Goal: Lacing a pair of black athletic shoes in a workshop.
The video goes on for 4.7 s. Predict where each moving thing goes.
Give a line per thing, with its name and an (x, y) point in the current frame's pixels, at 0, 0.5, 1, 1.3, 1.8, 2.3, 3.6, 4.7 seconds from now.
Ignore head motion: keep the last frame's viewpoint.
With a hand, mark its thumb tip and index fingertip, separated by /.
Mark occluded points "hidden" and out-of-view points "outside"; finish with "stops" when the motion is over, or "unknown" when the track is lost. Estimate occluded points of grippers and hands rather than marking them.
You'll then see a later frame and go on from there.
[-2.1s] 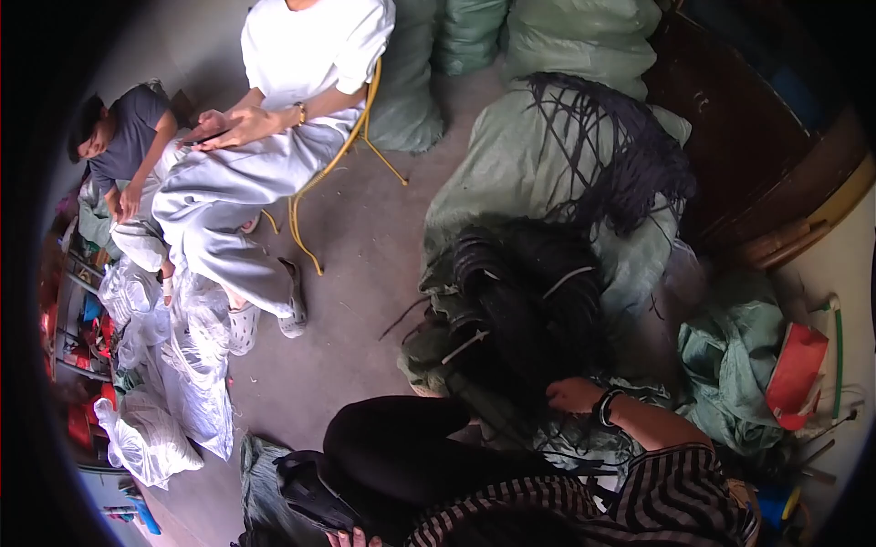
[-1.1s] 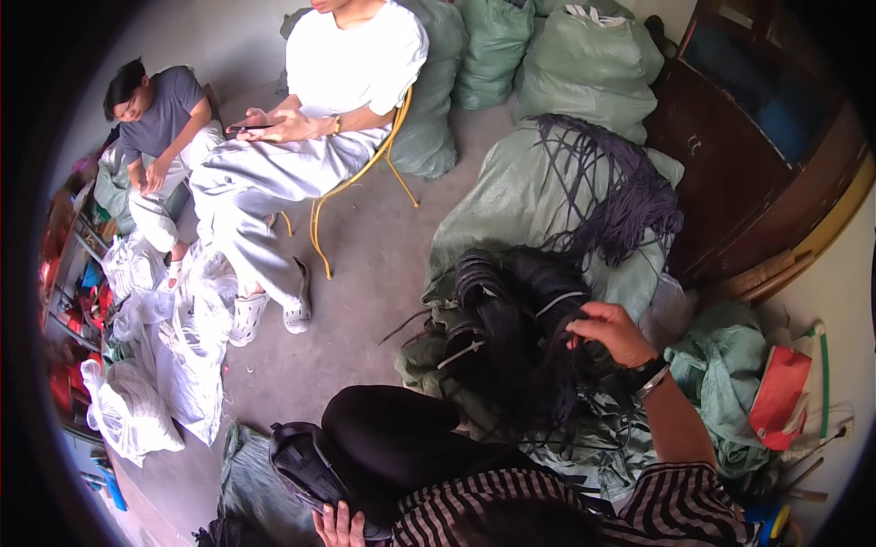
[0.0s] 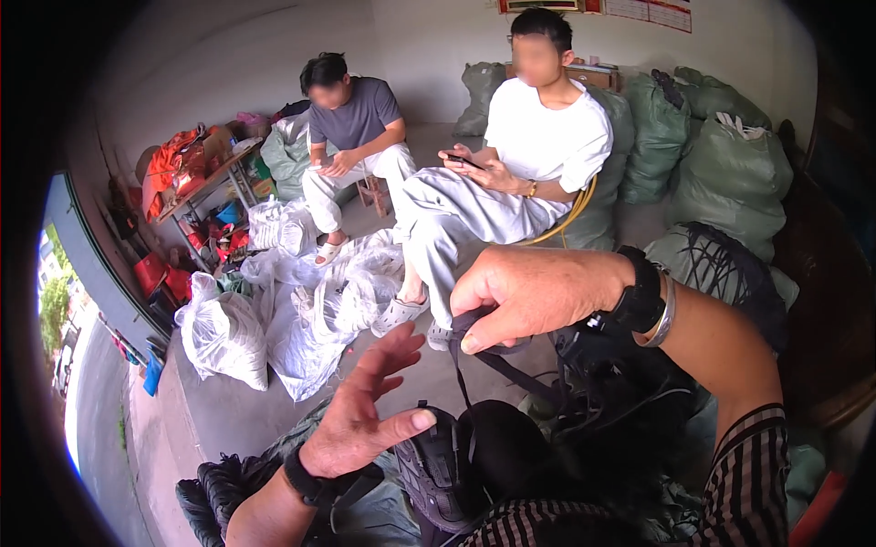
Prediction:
black shoelace: (479, 349) (456, 370) (463, 360) (445, 378) (438, 372) (426, 375) (429, 356) (384, 480)
left hand: (436, 424)/(405, 327) (433, 363)/(440, 368) (424, 360)/(421, 338) (419, 363)/(416, 335) (405, 368)/(414, 352) (400, 358)/(420, 360) (366, 406)/(371, 414) (276, 447)/(287, 465)
right hand: (471, 347)/(495, 335) (430, 328)/(439, 332) (413, 323)/(417, 325) (389, 312)/(395, 341) (411, 315)/(411, 340) (409, 322)/(407, 349) (527, 307)/(528, 320) (499, 463)/(501, 469)

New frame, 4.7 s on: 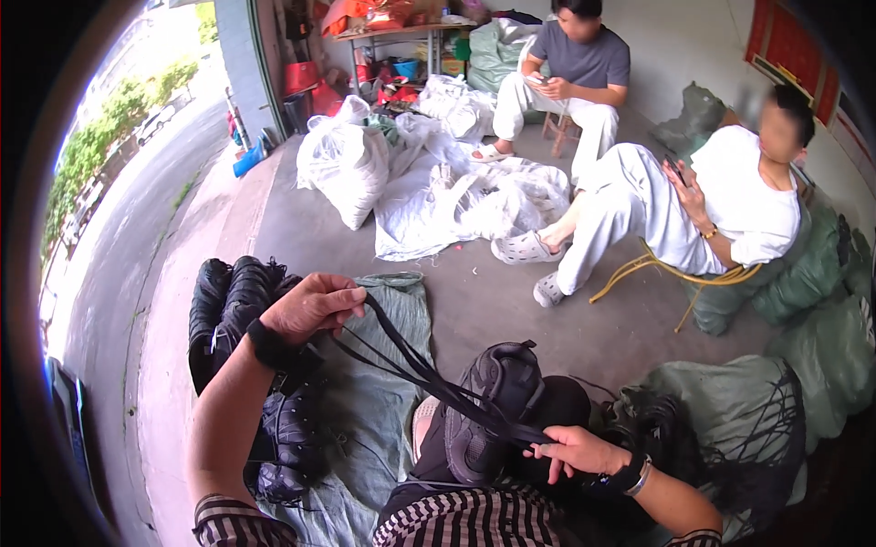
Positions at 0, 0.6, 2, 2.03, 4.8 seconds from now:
black shoelace: (445, 390) (444, 369) (528, 473) (526, 474) (512, 424)
left hand: (363, 290)/(358, 314) (268, 260)/(271, 285) (485, 503)/(476, 483) (466, 502)/(461, 482) (501, 383)/(501, 339)
right hand: (548, 442)/(541, 448) (631, 460)/(623, 462) (589, 466)/(594, 459) (584, 470)/(590, 464) (534, 391)/(529, 394)

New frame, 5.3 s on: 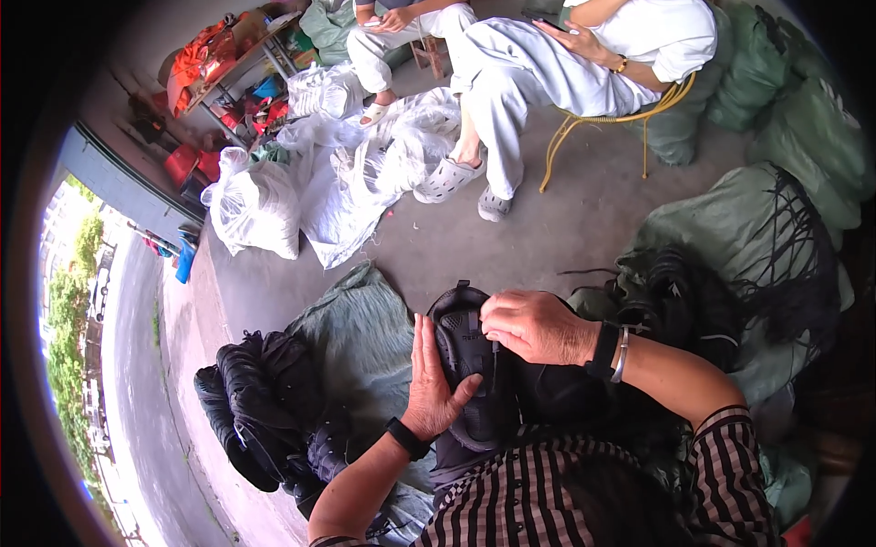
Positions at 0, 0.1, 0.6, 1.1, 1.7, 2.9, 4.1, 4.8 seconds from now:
black shoelace: (495, 376) (499, 378) (518, 389) (536, 398) (520, 399) (501, 389) (487, 390) hidden
left hand: (481, 375)/(430, 319) (483, 385)/(432, 332) (484, 405)/(457, 354) (467, 391)/(452, 362) (468, 388)/(447, 361) (484, 404)/(451, 362) (472, 400)/(473, 387) (467, 396)/(465, 391)
right hand: (491, 339)/(493, 335) (489, 358)/(487, 352) (469, 341)/(469, 337) (549, 379)/(550, 374) (502, 379)/(510, 375) (505, 390)/(510, 380) (495, 386)/(497, 376) (494, 390)/(494, 378)

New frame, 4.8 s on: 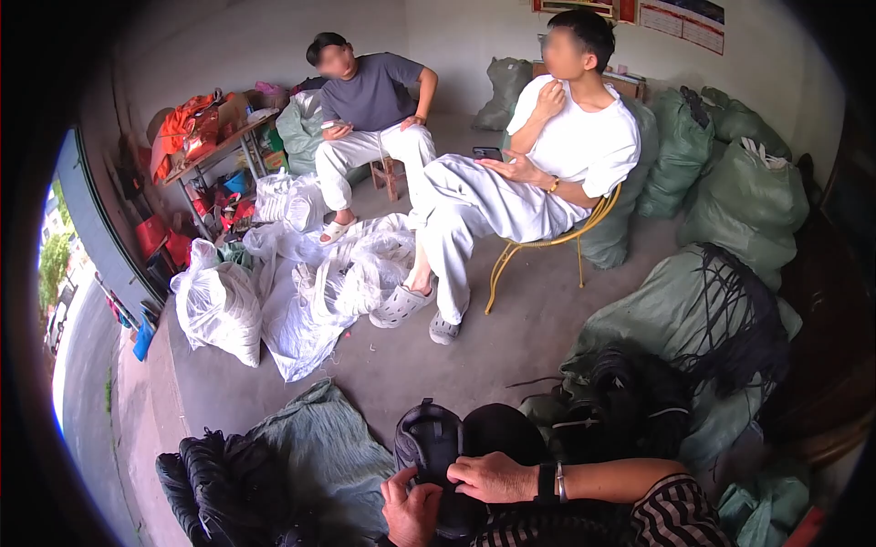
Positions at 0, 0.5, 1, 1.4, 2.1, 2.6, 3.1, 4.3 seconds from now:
left hand: (436, 497)/(434, 492) (444, 496)/(427, 496) (444, 489)/(429, 498) (449, 491)/(430, 499) (448, 495)/(430, 500) (447, 494)/(431, 499) (448, 496)/(432, 503) (182, 507)/(187, 508)
right hand: (460, 489)/(459, 479) (461, 486)/(459, 475) (460, 487)/(459, 476) (459, 487)/(460, 477) (460, 486)/(460, 476) (461, 487)/(460, 477) (461, 487)/(460, 476) (608, 433)/(613, 433)

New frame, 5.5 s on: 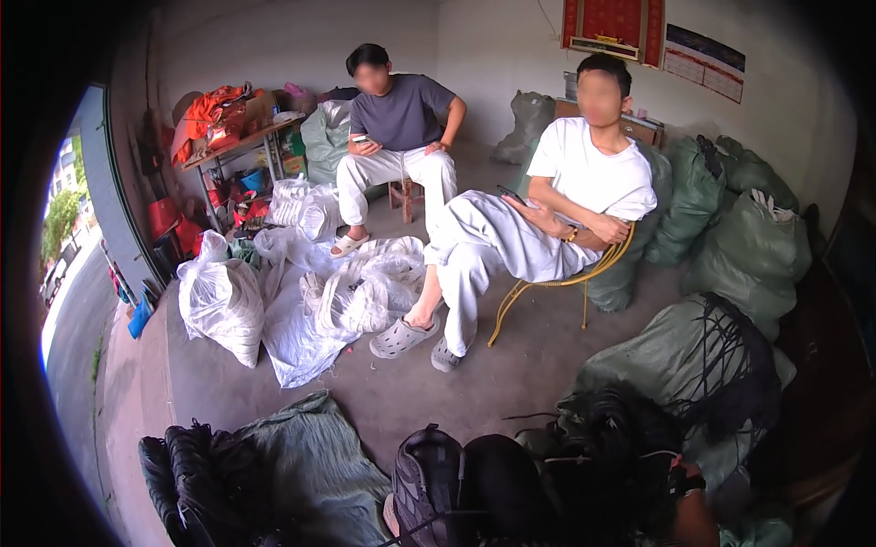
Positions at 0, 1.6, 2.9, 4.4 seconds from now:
black shoelace: (445, 517) (443, 512) (448, 546) hidden
left hand: (163, 503)/(167, 504) (225, 477)/(235, 478) (455, 508)/(450, 501) (452, 516)/(450, 506)
right hand: (683, 451)/(680, 455) (613, 438)/(612, 437) (468, 517)/(473, 514) (455, 511)/(455, 488)

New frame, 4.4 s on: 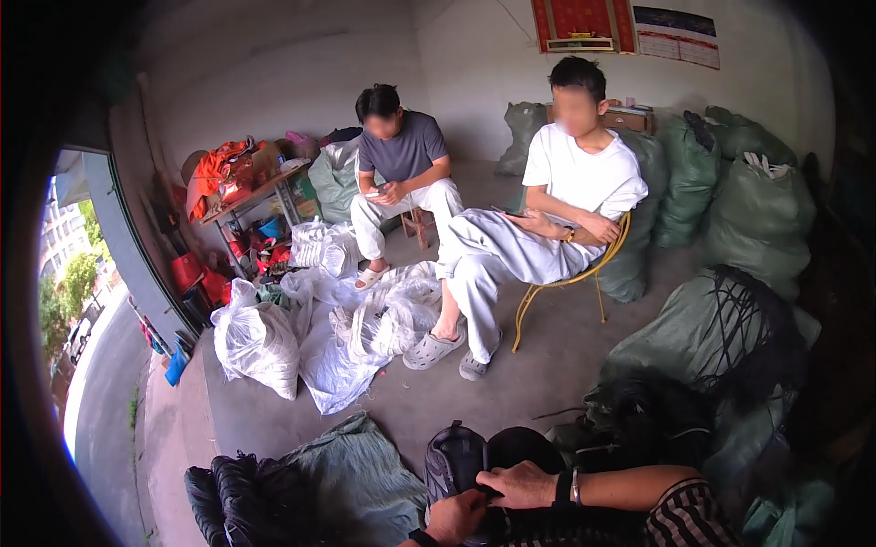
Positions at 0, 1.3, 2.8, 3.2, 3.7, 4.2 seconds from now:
black shoelace: hidden (475, 518) (532, 471) (479, 506) stops
left hand: (484, 507)/(482, 497) (490, 497)/(487, 496) (436, 493)/(437, 485) (444, 513)/(449, 512) (465, 511)/(460, 513) (466, 510)/(460, 514)
right hand: (487, 501)/(485, 478) (501, 504)/(503, 496) (669, 337)/(670, 348) (505, 484)/(502, 495) (471, 453)/(470, 466) (475, 483)/(472, 495)

